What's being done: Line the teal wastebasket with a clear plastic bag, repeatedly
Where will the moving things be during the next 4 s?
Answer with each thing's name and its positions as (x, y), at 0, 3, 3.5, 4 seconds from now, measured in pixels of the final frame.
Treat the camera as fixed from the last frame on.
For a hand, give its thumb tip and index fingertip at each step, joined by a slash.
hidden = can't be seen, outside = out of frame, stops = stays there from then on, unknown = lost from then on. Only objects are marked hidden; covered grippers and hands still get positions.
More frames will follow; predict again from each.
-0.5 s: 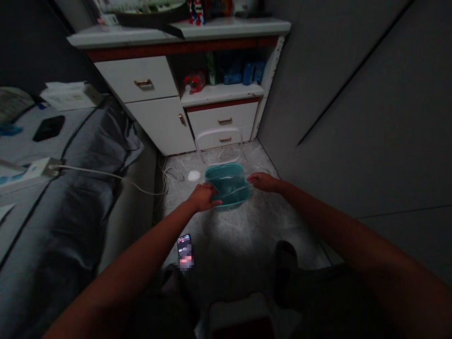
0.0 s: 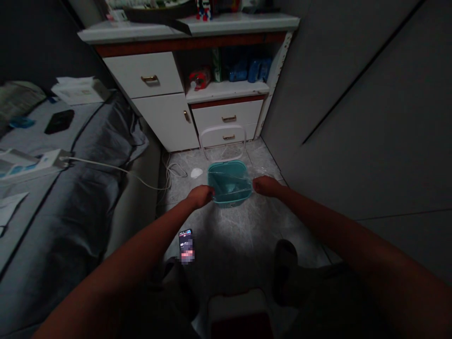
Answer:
white wastebasket rim frame: (223, 144) (223, 144) (224, 146) (229, 181)
left hand: (211, 198)/(214, 197) (209, 165)/(206, 169) (199, 150)/(203, 151) (211, 194)/(211, 182)

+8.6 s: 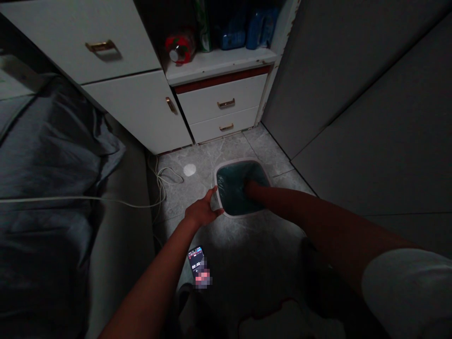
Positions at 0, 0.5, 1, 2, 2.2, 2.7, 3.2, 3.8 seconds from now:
clear plastic bag: hidden hidden (243, 188) (254, 201) stops
white wastebasket rim frame: (243, 187) (245, 187) (243, 187) (256, 200) (256, 200) (256, 200) (246, 191) (246, 180)
teal wastebasket: (243, 189) (245, 189) (243, 189) (255, 203) (255, 203) (255, 203) (255, 203) (247, 199)
left hand: (223, 210)/(215, 188) (222, 211)/(214, 188) (223, 211)/(214, 188) (227, 209)/(196, 167) unknown

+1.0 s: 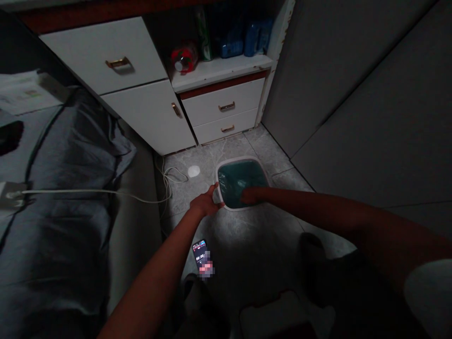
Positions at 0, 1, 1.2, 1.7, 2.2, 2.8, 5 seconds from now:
clear plastic bag: (242, 183) (250, 193) (250, 193) (250, 193) (250, 193) (250, 193) (246, 190)
white wastebasket rim frame: (242, 183) (251, 191) (251, 191) (251, 191) (244, 185) (241, 173) (234, 139)
teal wastebasket: (242, 185) (251, 194) (251, 194) (251, 194) (251, 194) (245, 192) (243, 188)
left hand: (224, 204)/(216, 184) (224, 195)/(199, 161) (223, 185)/(123, 89) (211, 171)/(186, 137) (248, 238)/(251, 229) (239, 234)/(235, 211) (195, 191)/(199, 187)

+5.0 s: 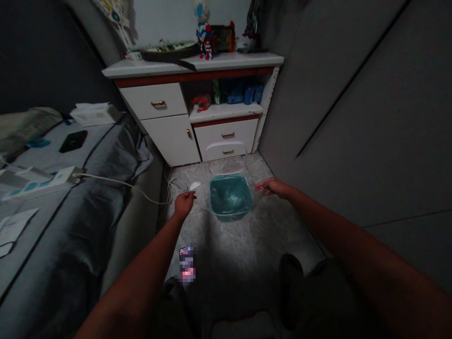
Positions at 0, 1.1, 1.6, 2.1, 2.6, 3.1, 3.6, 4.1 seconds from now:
clear plastic bag: (230, 197) (244, 299) (250, 274) (237, 247) (235, 244) (235, 251) stops
white wastebasket rim frame: (227, 158) (227, 158) (227, 158) (227, 158) (227, 158) (227, 158) (226, 159) (229, 193)
left hand: (192, 194)/(195, 193) (129, 258)/(158, 218) (185, 226)/(197, 212) (196, 224)/(203, 215) (191, 218)/(197, 206) (205, 212)/(207, 202) (208, 221)/(211, 213) (208, 220)/(211, 213)
right hand: (261, 188)/(255, 188) (332, 215)/(303, 197) (295, 211)/(286, 207) (277, 220)/(275, 220) (269, 210)/(266, 207) (262, 188)/(262, 183) (245, 160)/(247, 147) (255, 197)/(254, 193)

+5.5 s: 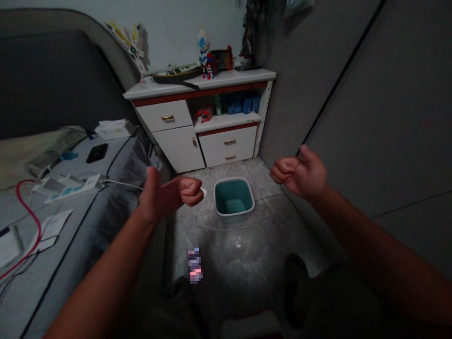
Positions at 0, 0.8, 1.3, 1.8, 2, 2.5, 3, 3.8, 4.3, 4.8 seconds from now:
clear plastic bag: (239, 245) (239, 245) (239, 245) (239, 245) (239, 245) (239, 245) (239, 245) (235, 253) (233, 241) (232, 223)
white wastebasket rim frame: (234, 196) (234, 196) (233, 196) (232, 195) (228, 189) (224, 167) (224, 163) stops
left hand: (150, 166)/(175, 195) (200, 149)/(197, 158) (204, 213)/(202, 210) (203, 220)/(204, 218) (203, 222)/(203, 221) (205, 222)/(206, 220) (204, 222)/(209, 220) (206, 225)/(202, 224) unknown
right hand: (297, 144)/(287, 170) (251, 154)/(261, 163) (251, 212)/(250, 212) (253, 210)/(248, 207) (251, 194)/(248, 193) (241, 156)/(238, 155) (239, 158)/(236, 149) (274, 235)/(276, 232) unknown

